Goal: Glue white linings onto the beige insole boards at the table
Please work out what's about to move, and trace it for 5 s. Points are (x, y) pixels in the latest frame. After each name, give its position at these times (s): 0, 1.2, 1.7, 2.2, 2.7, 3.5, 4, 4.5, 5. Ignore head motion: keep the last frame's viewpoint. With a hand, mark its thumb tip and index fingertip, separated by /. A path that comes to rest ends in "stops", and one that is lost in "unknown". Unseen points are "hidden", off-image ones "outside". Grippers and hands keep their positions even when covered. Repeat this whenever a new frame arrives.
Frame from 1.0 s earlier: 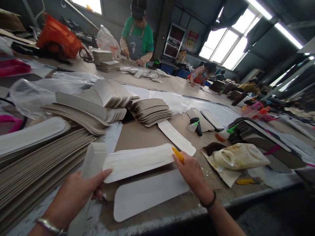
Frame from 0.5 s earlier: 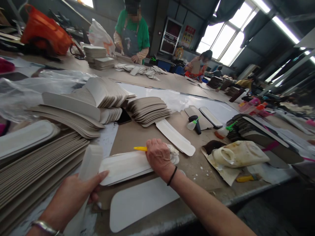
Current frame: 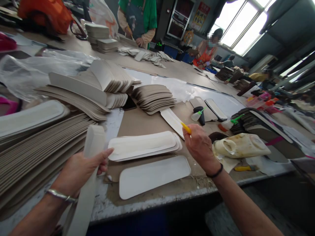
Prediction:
yellow-handled glue brush: (188, 129) (175, 176) (188, 182) (163, 206) (151, 192) (146, 210) (172, 204) (148, 177) (133, 174)
bundle of white lining strips: (90, 170) (103, 205) (106, 193) (107, 193) (96, 227) (103, 235) (119, 232) (100, 221) (100, 217)
white lining strip: hidden hidden hidden hidden hidden (121, 217) (146, 219) (154, 198) (151, 186)
left hand: (114, 150)/(104, 159) (124, 192)/(120, 207) (124, 192)/(119, 205) (124, 195)/(118, 208) (124, 219)/(120, 228) (134, 223)/(130, 211) (139, 232)/(139, 219) (122, 192)/(112, 214) (123, 189)/(116, 205)
right hand: (184, 130)/(185, 132) (168, 172)/(168, 174) (184, 178)/(180, 175) (162, 197)/(157, 192) (138, 199)/(141, 202) (125, 214)/(131, 212) (157, 190)/(160, 187) (143, 186)/(148, 191) (135, 181)/(137, 180)

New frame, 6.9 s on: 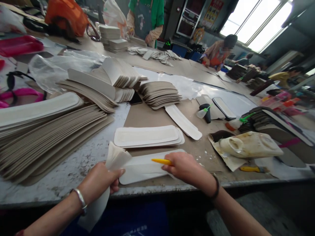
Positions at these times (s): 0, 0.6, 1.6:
yellow-handled glue brush: (163, 162) (182, 154) (192, 161)
bundle of white lining strips: (108, 180) (112, 171) (88, 189)
left hand: (128, 170)/(118, 182) (129, 170)/(117, 185) (116, 170)/(108, 181)
right hand: (163, 166)/(166, 167) (182, 158)/(184, 160) (188, 160)/(186, 161)

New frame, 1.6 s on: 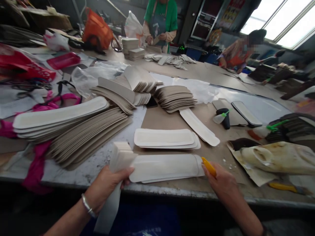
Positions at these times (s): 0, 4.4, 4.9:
yellow-handled glue brush: (210, 168) (285, 150) (283, 159)
rounded insole board: (166, 167) (161, 138) (161, 138)
white lining strip: (166, 166) (161, 138) (161, 138)
right hand: (206, 166)/(203, 167) (271, 146)/(274, 154) (272, 155)/(272, 156)

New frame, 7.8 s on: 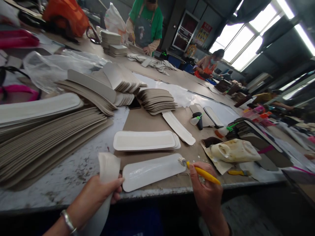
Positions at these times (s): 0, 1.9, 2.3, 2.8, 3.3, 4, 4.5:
yellow-handled glue brush: (201, 171) (178, 171) (138, 166) (130, 168) (179, 165) (175, 161) (175, 161)
bundle of white lining strips: (105, 187) (98, 206) (104, 197) (105, 196) (106, 195) (111, 186) (110, 191)
white lining strip: hidden (171, 193) (147, 191) (146, 192) (151, 172) stops
left hand: (127, 177)/(121, 189) (122, 193)/(121, 199) (126, 181)/(119, 197) (129, 177)/(122, 191) (127, 179)/(117, 196) (130, 176)/(119, 193) (128, 176)/(120, 196)
right hand: (191, 168)/(190, 167) (163, 167)/(165, 171) (134, 174)/(138, 176) (133, 173)/(135, 171) (176, 167)/(176, 170) (174, 163)/(176, 166) (174, 163)/(176, 166)

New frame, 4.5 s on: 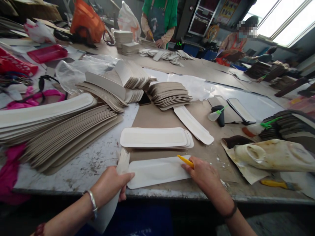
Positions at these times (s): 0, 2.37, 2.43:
yellow-handled glue brush: (188, 162) (200, 132) (198, 132)
bundle of white lining strips: (116, 186) (112, 133) (112, 133)
rounded insole board: (160, 172) (160, 136) (159, 136)
white lining strip: (160, 171) (158, 138) (157, 138)
left hand: (135, 173)/(125, 192) (129, 133)/(116, 149) (129, 132)/(117, 148)
right hand: (186, 164)/(189, 168) (191, 132)/(194, 141) (190, 131)/(193, 140)

